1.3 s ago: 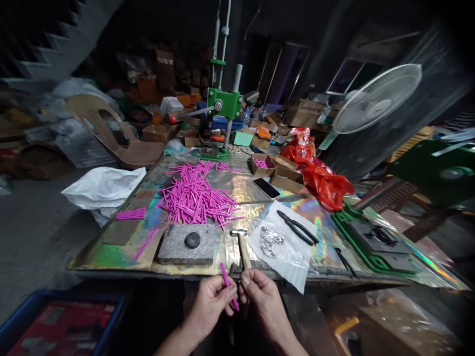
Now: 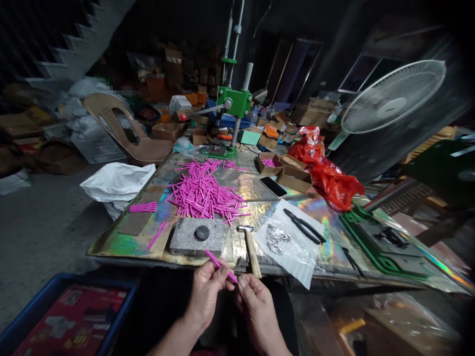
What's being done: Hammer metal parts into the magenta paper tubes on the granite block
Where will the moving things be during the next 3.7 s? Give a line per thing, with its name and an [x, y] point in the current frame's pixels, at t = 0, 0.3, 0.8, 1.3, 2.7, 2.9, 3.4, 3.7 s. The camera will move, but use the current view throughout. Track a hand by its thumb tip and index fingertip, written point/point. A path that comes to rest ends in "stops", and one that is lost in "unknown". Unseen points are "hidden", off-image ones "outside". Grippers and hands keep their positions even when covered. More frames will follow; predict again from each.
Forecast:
magenta paper tube: [222, 267] [221, 265] [212, 256] [190, 227] [204, 229] stops
wooden-handled hammer: [251, 249] [251, 249] [251, 249] [251, 249] [253, 240] [244, 232] [227, 233] [236, 216]
left hand: [229, 265]/[228, 270] [227, 262]/[228, 269] [216, 251]/[215, 256] [196, 226]/[196, 230] [202, 230]/[205, 239] stops
right hand: [239, 277]/[240, 293] [238, 275]/[239, 290] [233, 267]/[233, 281] [237, 272]/[237, 285] [251, 255]/[251, 252] [247, 254]/[243, 240] [247, 252]/[235, 228] [252, 251]/[242, 224]

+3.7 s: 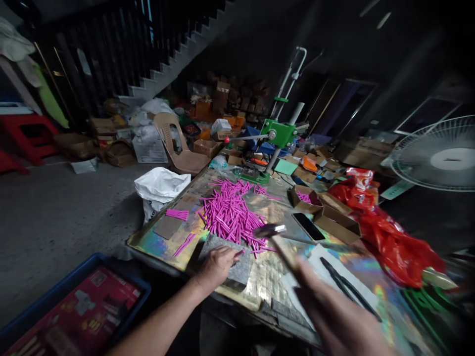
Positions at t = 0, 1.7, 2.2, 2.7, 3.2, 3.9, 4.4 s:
magenta paper tube: [237, 254] [192, 233] hidden hidden hidden hidden hidden
magenta paper tube: hidden hidden hidden hidden [214, 248] [257, 308] [255, 305]
wooden-handled hammer: [286, 254] [280, 285] stops
left hand: [234, 255]/[236, 266] [192, 241]/[192, 250] [183, 242]/[183, 247] [208, 222]/[212, 224] [217, 238]/[214, 238] [270, 317]/[262, 319] [267, 311]/[257, 313]
right hand: [302, 302]/[291, 265] [282, 292]/[279, 284] [278, 294]/[277, 284] unknown

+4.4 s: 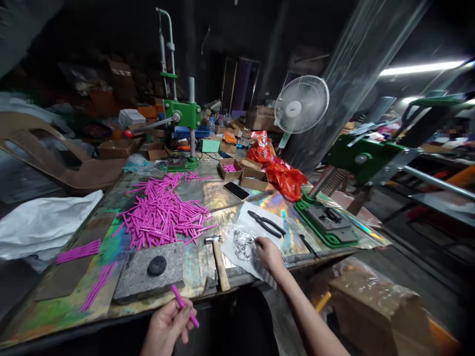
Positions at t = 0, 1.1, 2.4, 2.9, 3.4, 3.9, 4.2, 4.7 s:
magenta paper tube: [185, 306] [188, 312] [192, 315] [192, 316] [194, 318] [207, 308] [200, 315] [180, 307]
small metal part: hidden hidden hidden [260, 247] [258, 259] [216, 300] [208, 309] hidden
left hand: [193, 304]/[192, 309] [196, 308]/[196, 316] [200, 312]/[199, 322] [200, 312]/[199, 322] [202, 315]/[202, 324] [216, 305]/[215, 318] [209, 313]/[205, 329] [188, 301]/[190, 307]
right hand: [256, 243]/[253, 244] [257, 247]/[258, 250] [254, 248]/[257, 251] [262, 249]/[258, 247] [252, 259]/[255, 262] [217, 296]/[221, 307] [210, 310]/[215, 322] [202, 316]/[209, 330]

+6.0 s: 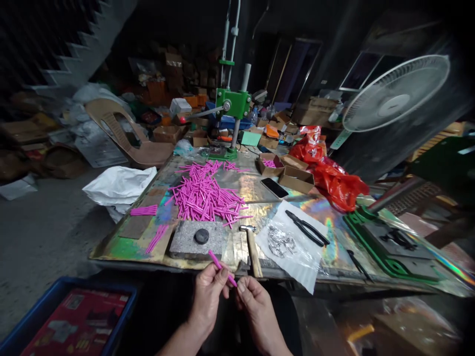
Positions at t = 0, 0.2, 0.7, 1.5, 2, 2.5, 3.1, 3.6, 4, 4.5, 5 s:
magenta paper tube: [223, 269] [220, 267] [208, 261] [189, 229] [190, 230] [196, 229] [204, 231] [204, 232] [205, 231] [205, 232] [209, 232]
wooden-handled hammer: [252, 249] [252, 249] [252, 249] [252, 249] [252, 249] [252, 252] [253, 249] [255, 234] [242, 225] [260, 205] [229, 229]
left hand: [229, 267]/[229, 272] [226, 265]/[227, 270] [211, 255]/[212, 261] [194, 226]/[194, 230] [195, 229]/[196, 233] [199, 232]/[201, 235] [201, 235]/[207, 243] [199, 235]/[205, 243] [199, 236]/[206, 242] [200, 235]/[205, 243] [204, 236]/[207, 244]
right hand: [238, 281]/[240, 296] [236, 280]/[239, 292] [224, 274]/[227, 286] unknown

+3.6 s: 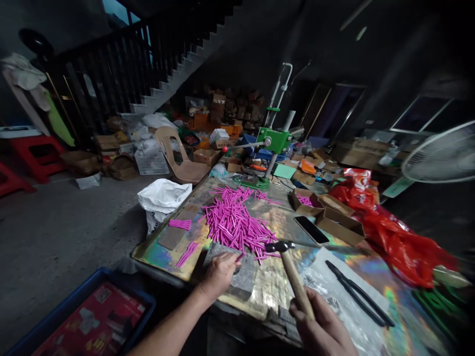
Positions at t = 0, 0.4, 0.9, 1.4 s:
wooden-handled hammer: [293, 278] [279, 262] [304, 245] [263, 262]
right hand: [296, 304]/[293, 297] [299, 303]/[287, 265] [313, 294]/[303, 252] [290, 297]/[276, 264]

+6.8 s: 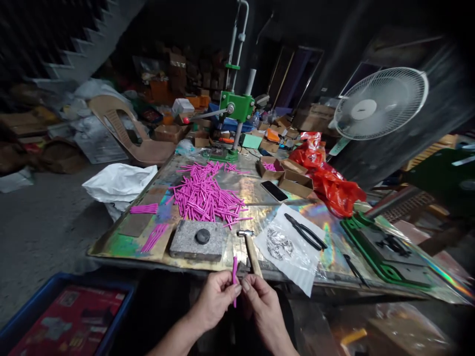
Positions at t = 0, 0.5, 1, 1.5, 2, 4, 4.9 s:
magenta paper tube: [235, 282] [235, 287] [232, 279] [224, 269] [227, 273] [194, 230] [205, 231]
wooden-handled hammer: [252, 253] [252, 253] [252, 253] [252, 253] [252, 253] hidden [251, 237]
left hand: [246, 284]/[239, 293] [245, 289]/[238, 299] [240, 279]/[235, 287] [233, 271]/[229, 274] [235, 272]/[232, 278] [199, 233]/[199, 235] [204, 236]/[209, 242]
right hand: [244, 281]/[246, 294] [244, 284]/[245, 295] [243, 288]/[246, 305] [241, 287]/[240, 303] [241, 284]/[239, 303] unknown

